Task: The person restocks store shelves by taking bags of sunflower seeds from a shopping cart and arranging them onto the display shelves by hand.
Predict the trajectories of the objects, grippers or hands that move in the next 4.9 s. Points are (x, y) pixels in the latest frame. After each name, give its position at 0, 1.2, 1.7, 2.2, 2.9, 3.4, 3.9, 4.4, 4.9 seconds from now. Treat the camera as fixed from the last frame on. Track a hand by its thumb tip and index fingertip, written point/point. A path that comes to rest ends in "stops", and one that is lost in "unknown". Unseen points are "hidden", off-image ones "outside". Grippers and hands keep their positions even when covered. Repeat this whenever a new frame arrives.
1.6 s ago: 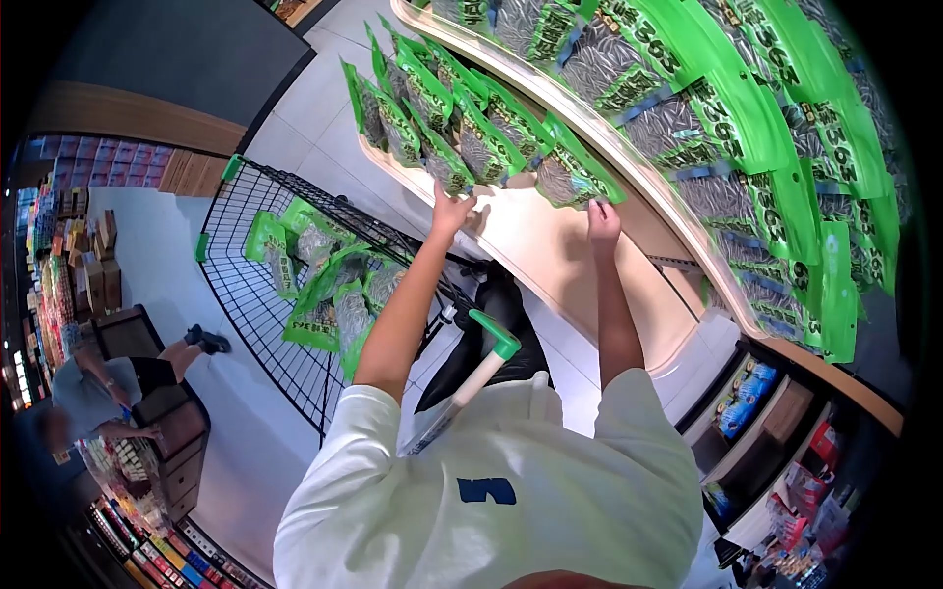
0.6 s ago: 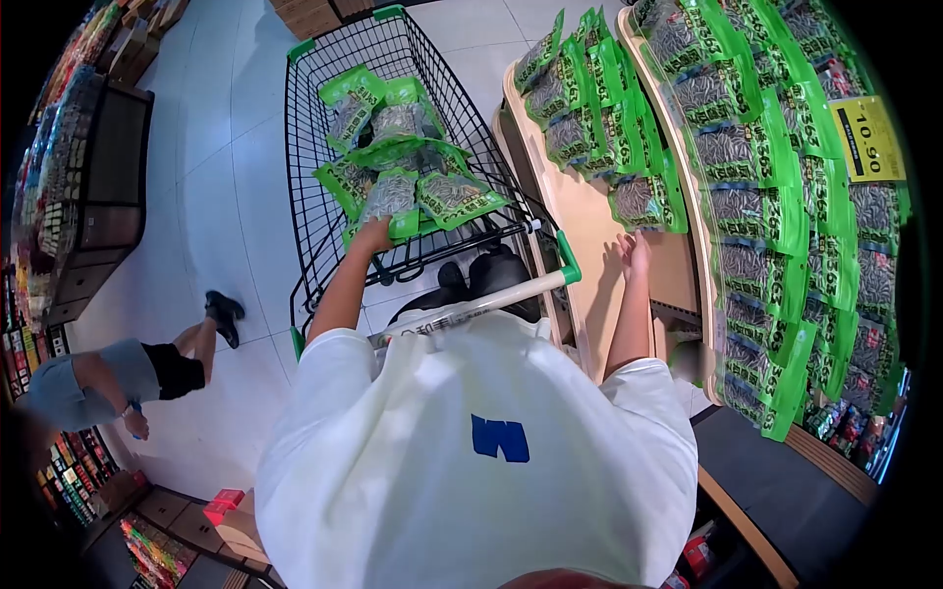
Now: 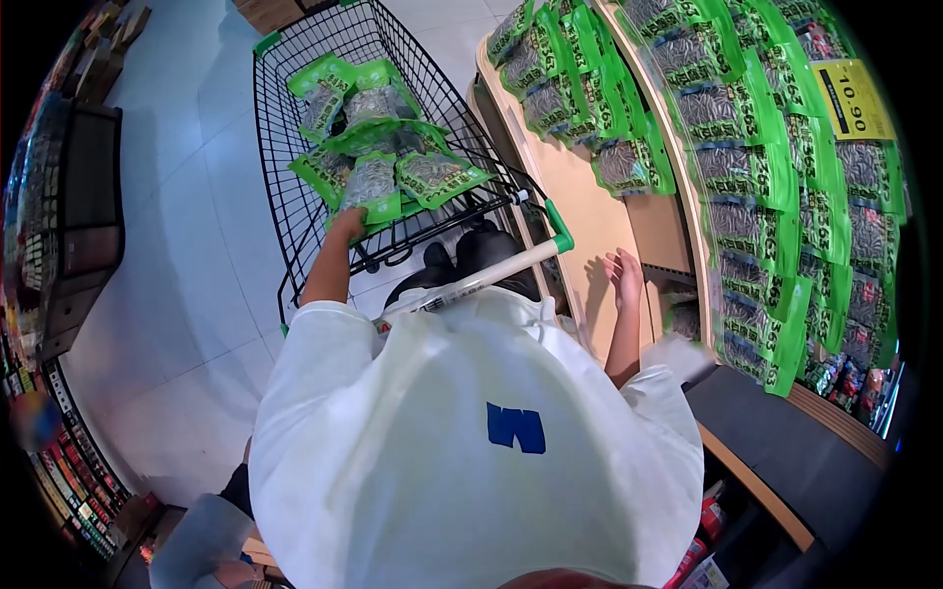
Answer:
green sunflower seed bag: (371, 187) (616, 177) (621, 169) (623, 175) (623, 162) stops
green sunflower seed bag: (323, 171) (323, 171) (323, 171) (323, 171) (323, 171) (348, 146) (446, 159) (624, 189) (581, 156)
left hand: (366, 230)/(369, 215) (572, 130)/(586, 119) (379, 167)/(372, 142) (385, 168)/(373, 149) (404, 142)/(406, 120) (354, 125)/(350, 125) (412, 102)/(400, 82) (623, 163)/(619, 137) (363, 220)/(356, 212)
right hand: (624, 254)/(618, 250) (620, 224)/(628, 214) (615, 192)/(615, 191) (618, 198)/(616, 198) (598, 202)/(605, 205) (599, 219)/(594, 218) (550, 234)/(579, 175) (625, 220)/(641, 206) (587, 173)/(598, 161)

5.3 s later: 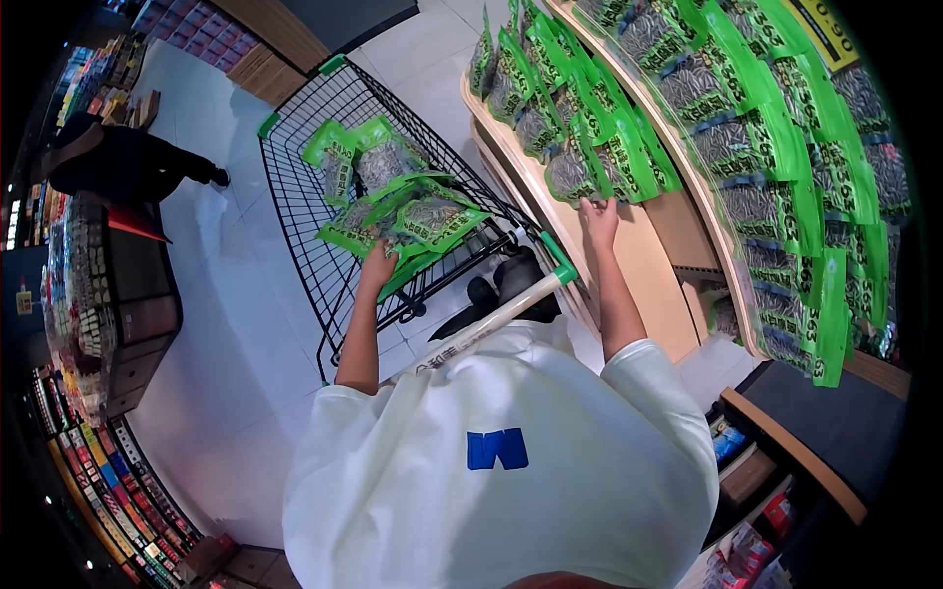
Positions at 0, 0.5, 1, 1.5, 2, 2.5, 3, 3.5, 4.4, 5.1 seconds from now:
green sunflower seed bag: (354, 228) (354, 228) (375, 210) (363, 207) (666, 244) (674, 241) (675, 226) (673, 219) stops
green sunflower seed bag: (438, 222) (438, 222) (438, 222) (438, 222) (438, 222) (438, 222) (438, 222) (438, 222) (414, 219) (389, 224)
left hand: (396, 252)/(386, 237) (391, 212)/(380, 193) (362, 208)/(360, 209) (339, 216)/(352, 224) (441, 189)/(438, 188) (398, 268)/(394, 265) (405, 265)/(403, 265) (407, 265)/(405, 266) (401, 239)/(401, 235) (376, 217)/(379, 214)
right hand: (585, 199)/(596, 193) (597, 289)/(593, 290) (596, 244)/(593, 242) (421, 268)/(424, 205) (654, 281)/(668, 268) (668, 259)/(675, 256) (665, 241)/(676, 242) (665, 234)/(676, 229) (630, 262)/(623, 263) (448, 292)/(453, 232)

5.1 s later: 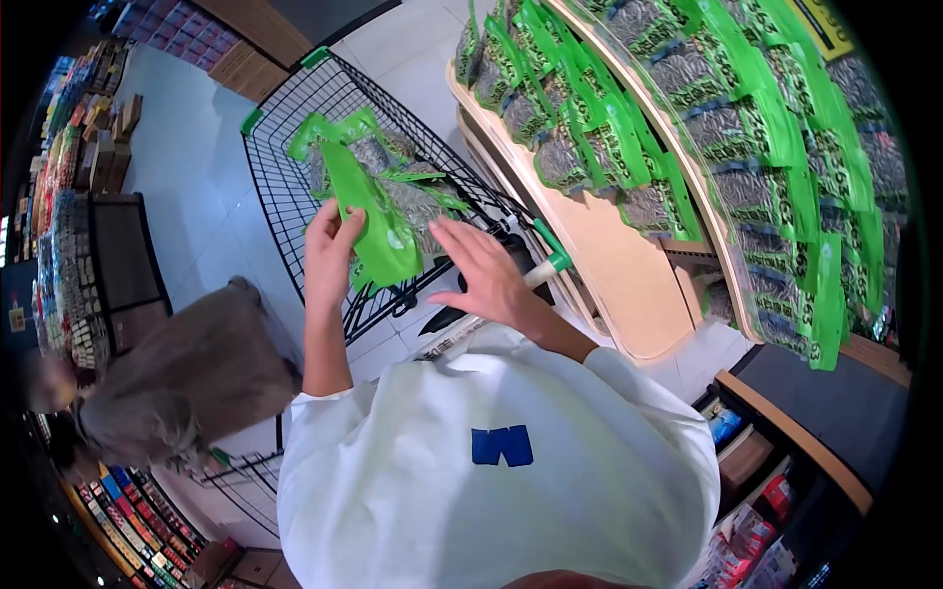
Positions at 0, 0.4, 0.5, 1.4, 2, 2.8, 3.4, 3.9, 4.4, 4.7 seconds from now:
green sunflower seed bag: (379, 218) (599, 238) (652, 233) (637, 205) stops
green sunflower seed bag: (405, 178) (405, 178) (405, 178) (405, 178) (405, 178) (382, 175) (490, 288) (658, 227) (612, 197) (604, 202)
left hand: (365, 211)/(368, 208) (603, 273)/(606, 241) (645, 293)/(653, 260) (395, 256)/(393, 251) (399, 204)/(396, 210) (360, 158)/(368, 161) (473, 263)/(468, 254) (440, 157)/(437, 150) (389, 256)/(383, 251) (396, 255)/(392, 251)
right hand: (441, 285)/(445, 224) (590, 263)/(613, 223) (643, 269)/(666, 245) (628, 224)/(640, 222) (607, 268)/(607, 271) (598, 215)/(591, 214) (514, 296)/(504, 248) (657, 257)/(657, 250) (615, 220)/(614, 219) (603, 236)/(604, 234)

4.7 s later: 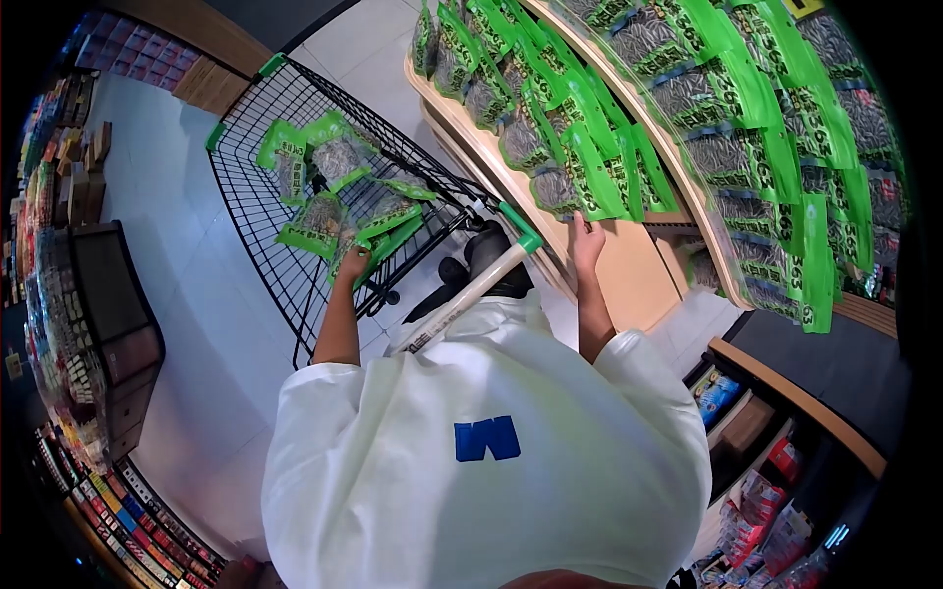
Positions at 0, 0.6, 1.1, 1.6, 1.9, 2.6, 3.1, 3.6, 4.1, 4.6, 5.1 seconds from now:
shopping cart with green trim: (346, 209) (346, 209) (346, 209) (346, 209) (346, 209) (337, 221) (369, 248) (424, 273) (438, 271) (428, 267) (430, 269)
green sunflower seed bag: (405, 187) (405, 187) (388, 180) (410, 218) (594, 251) (678, 243) (678, 233) stops
green sunflower seed bag: hidden hidden hidden hidden hidden hidden (548, 325) (548, 325) (481, 277) (485, 266) (633, 362)
left hand: (369, 254)/(365, 250) (388, 200)/(378, 199) (376, 176)/(386, 186) (388, 220)/(412, 241) (557, 289)/(556, 275) (510, 286)/(480, 290) (539, 340)/(514, 337) (587, 367)/(577, 358) (451, 297)/(445, 283) (457, 276)/(455, 275) (590, 388)/(579, 372)
right hand: (576, 214)/(578, 212) (552, 257)/(548, 263) (555, 211)/(552, 213) (460, 243)/(456, 183) (592, 275)/(608, 236) (662, 261)/(672, 248) (658, 244)/(666, 238) (628, 261)/(622, 268) (608, 309)/(605, 291) (606, 308)/(604, 290) (573, 394)/(605, 337)

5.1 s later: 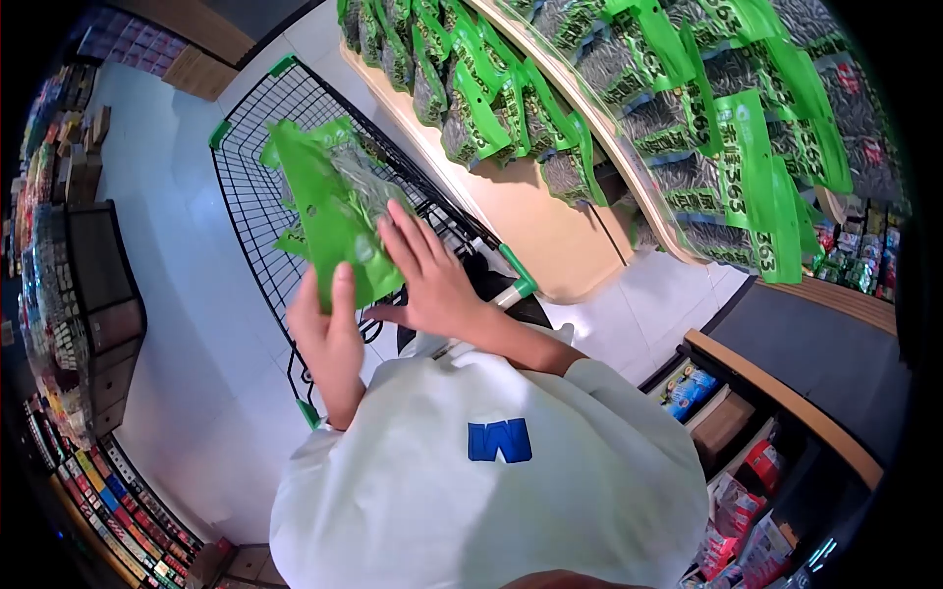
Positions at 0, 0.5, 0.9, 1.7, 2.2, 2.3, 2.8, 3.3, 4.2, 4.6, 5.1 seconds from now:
green sunflower seed bag: (342, 206) (583, 192) (544, 176) (540, 175) (555, 167) stops
green sunflower seed bag: (310, 233) (310, 233) (310, 233) (310, 233) (310, 233) (311, 231) (338, 239) (547, 212) (519, 194) (512, 178) (521, 181)
left hand: (348, 263)/(347, 251) (550, 284)/(554, 249) (391, 256)/(389, 247) (353, 290)/(340, 286) (355, 263)/(354, 265) (345, 261)/(346, 264) (311, 240)/(324, 254) (498, 202)/(510, 207) (358, 231)/(354, 233) (490, 139)/(500, 96) (504, 143)/(480, 122)
right hand: (382, 301)/(391, 222) (579, 245)/(594, 222) (550, 204)/(556, 196) (546, 207)/(559, 198) (565, 260)/(567, 255) (563, 257)/(563, 254) (444, 271)/(444, 222) (557, 251)/(561, 229) (525, 224)/(528, 222) (520, 207)/(526, 205) (526, 209)/(532, 209)

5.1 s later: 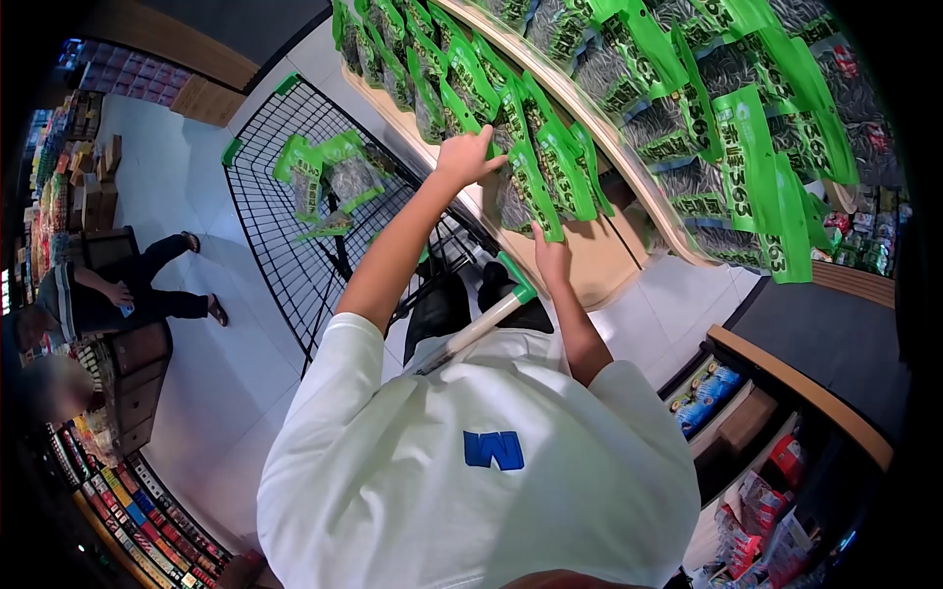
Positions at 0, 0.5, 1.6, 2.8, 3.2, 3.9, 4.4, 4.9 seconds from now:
green sunflower seed bag: hidden hidden (392, 261) (415, 230) (566, 223) (635, 230) (635, 219) (629, 226)
left hand: (507, 159)/(482, 139) (459, 163)/(450, 141) (377, 280)/(368, 293) (412, 311)/(426, 317) (585, 340)/(602, 339) (464, 283)/(474, 281) (454, 292)/(463, 289) (458, 292)/(466, 290)
right hand: (534, 223)/(541, 222) (515, 220)/(528, 217) (531, 263)/(531, 262) (413, 361)/(425, 311) (610, 310)/(610, 299) (653, 255)/(655, 244) (657, 245)/(663, 238) (655, 251)/(659, 244)

